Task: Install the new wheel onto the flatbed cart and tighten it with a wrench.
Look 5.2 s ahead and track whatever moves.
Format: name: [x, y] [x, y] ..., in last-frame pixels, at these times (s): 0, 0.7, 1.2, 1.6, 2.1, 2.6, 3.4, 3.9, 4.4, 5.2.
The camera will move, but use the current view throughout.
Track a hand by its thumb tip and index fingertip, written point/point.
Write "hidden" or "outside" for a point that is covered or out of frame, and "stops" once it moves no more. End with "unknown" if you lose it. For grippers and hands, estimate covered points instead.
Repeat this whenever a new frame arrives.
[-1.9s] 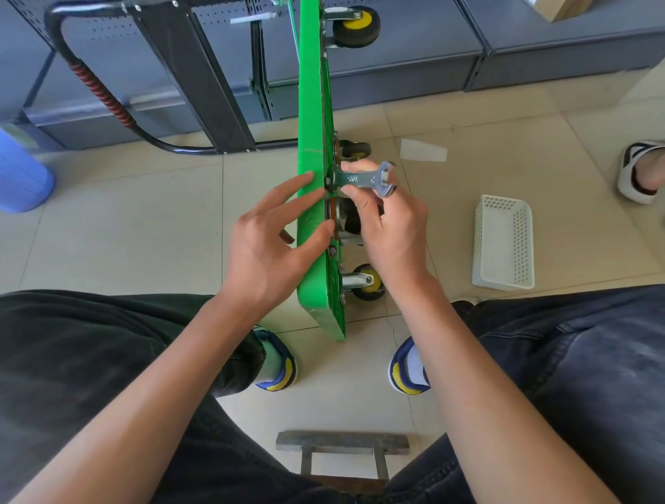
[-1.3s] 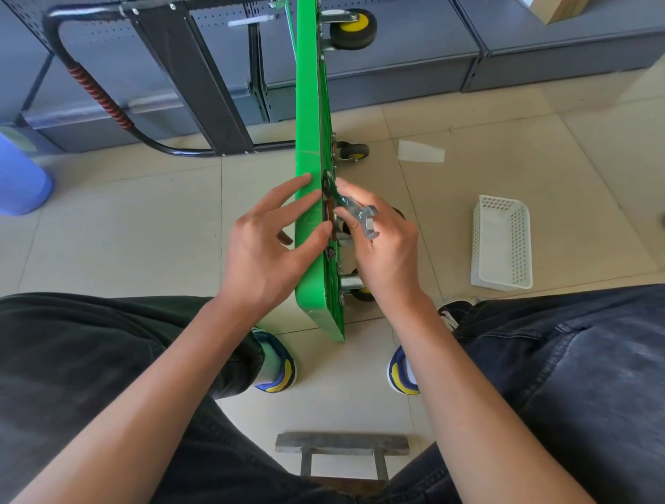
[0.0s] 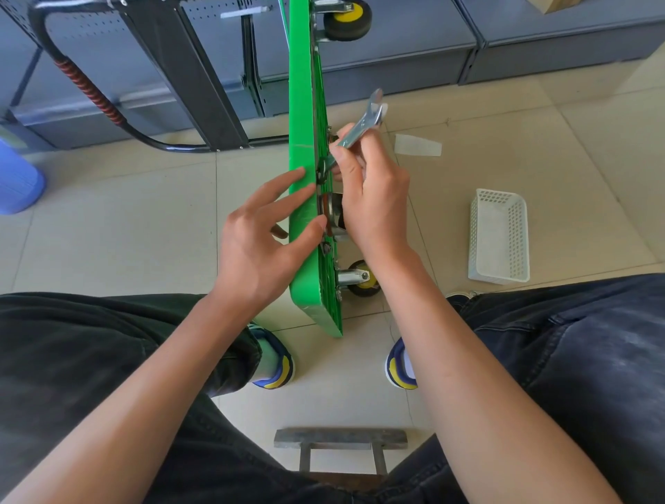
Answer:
silver open-ended wrench: [353, 135] [345, 108] [345, 150] [391, 128] [358, 179] [343, 202] [346, 130] [349, 113] [348, 148] [354, 168]
right hand: [346, 146]/[346, 141] [340, 113]/[336, 124] [348, 139]/[349, 148] [384, 133]/[380, 134] [354, 182]/[352, 163] [340, 205]/[338, 182] [341, 142]/[337, 142] [346, 118]/[338, 132] [351, 137]/[346, 150] [354, 172]/[351, 153]

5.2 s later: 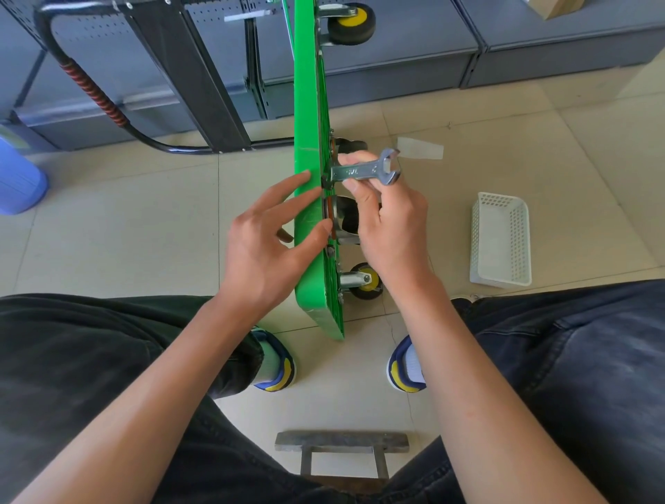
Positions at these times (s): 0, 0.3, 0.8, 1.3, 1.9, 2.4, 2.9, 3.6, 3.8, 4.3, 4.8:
silver open-ended wrench: [359, 171] [351, 190] [346, 186] [354, 149] [343, 131] [341, 112] [335, 130] [393, 131] [384, 149] [362, 182] [355, 210]
right hand: [360, 175]/[357, 157] [351, 194]/[353, 173] [355, 192]/[355, 170] [351, 161]/[351, 151] [340, 145]/[340, 138] [338, 123]/[334, 126] [330, 122]/[325, 144] [388, 131]/[378, 137] [380, 156]/[375, 147] [361, 186]/[360, 165] [353, 212]/[359, 186]

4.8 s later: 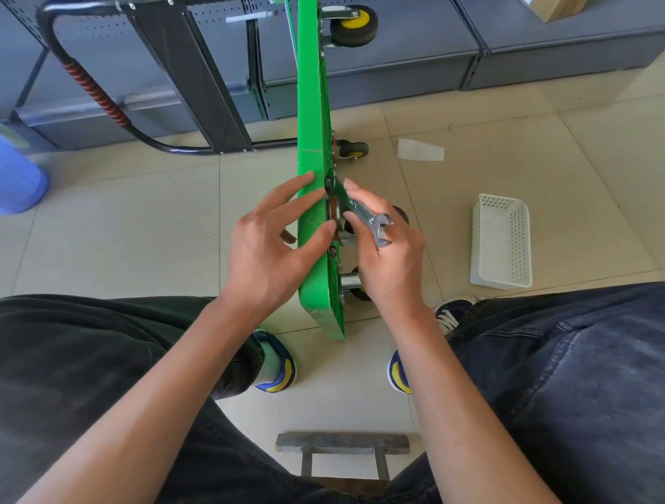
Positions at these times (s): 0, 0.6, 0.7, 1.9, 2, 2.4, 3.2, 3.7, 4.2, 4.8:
silver open-ended wrench: [359, 211] [350, 179] [347, 171] [335, 109] [338, 111] [334, 116] [335, 147] [343, 156] [391, 131] [367, 190]
right hand: [357, 213]/[362, 188] [354, 188]/[351, 168] [351, 178]/[350, 161] [334, 120]/[327, 130] [337, 118]/[329, 130] [333, 118]/[328, 141] [333, 140]/[329, 158] [340, 152]/[340, 160] [386, 136]/[380, 135] [363, 189]/[360, 168]

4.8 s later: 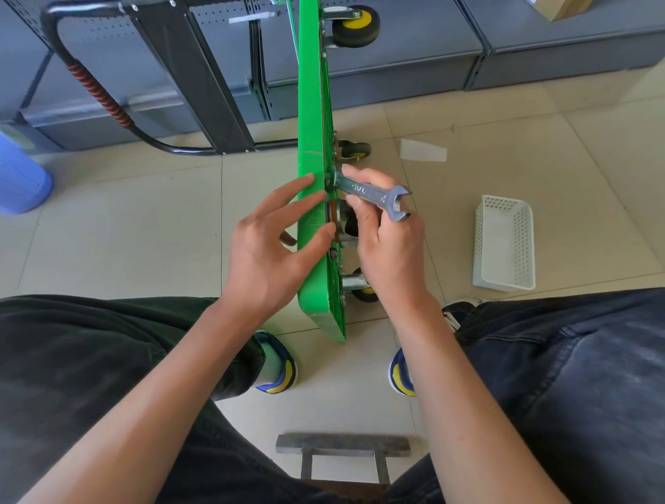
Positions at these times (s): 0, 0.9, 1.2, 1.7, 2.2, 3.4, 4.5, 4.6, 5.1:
silver open-ended wrench: [367, 192] [355, 198] [352, 175] [348, 143] [343, 131] [337, 161] [368, 154] [361, 162] [354, 196]
right hand: [362, 191]/[359, 170] [349, 197]/[348, 176] [347, 180]/[348, 164] [343, 158]/[342, 152] [339, 146]/[334, 151] [343, 153]/[327, 165] [360, 163]/[356, 150] [354, 171]/[352, 156] [346, 192]/[351, 174]

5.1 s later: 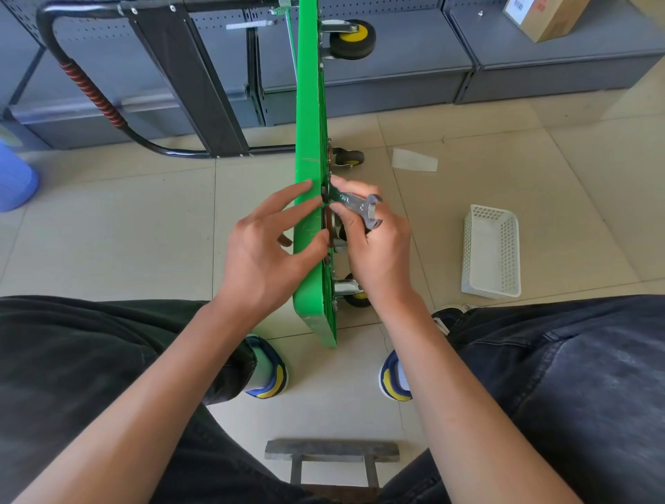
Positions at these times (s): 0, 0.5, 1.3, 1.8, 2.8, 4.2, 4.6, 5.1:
silver open-ended wrench: [351, 203] [348, 224] [341, 230] [346, 226] [353, 167] [348, 219] stops
right hand: [343, 198]/[348, 181] [341, 222]/[347, 204] [336, 234]/[336, 207] [339, 218]/[338, 197] [347, 174]/[345, 166] [341, 213]/[347, 198] [336, 215]/[343, 200] [336, 211]/[336, 191]

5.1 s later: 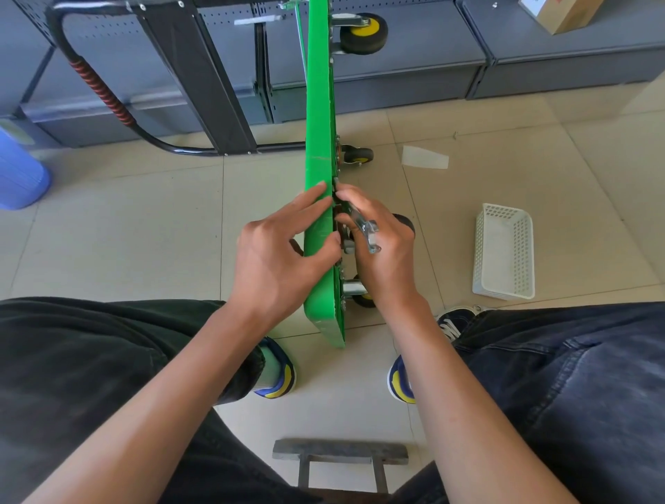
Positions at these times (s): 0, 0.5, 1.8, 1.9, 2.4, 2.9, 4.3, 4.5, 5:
silver open-ended wrench: [356, 218] [356, 173] [398, 164] [398, 160] [390, 146] [372, 149] [347, 183] [351, 201] [365, 149]
left hand: [332, 232]/[329, 193] [333, 234]/[329, 193] [337, 233]/[327, 204] [334, 223]/[327, 201] [319, 180]/[322, 169] [318, 183]/[324, 172] [320, 174]/[327, 171] stops
right hand: [348, 212]/[347, 191] [348, 178]/[347, 174] [378, 174]/[384, 165] [379, 170]/[385, 163] [374, 157]/[376, 151] [355, 160]/[358, 155] [337, 182]/[343, 195] [340, 198]/[343, 209] [354, 156]/[357, 161]

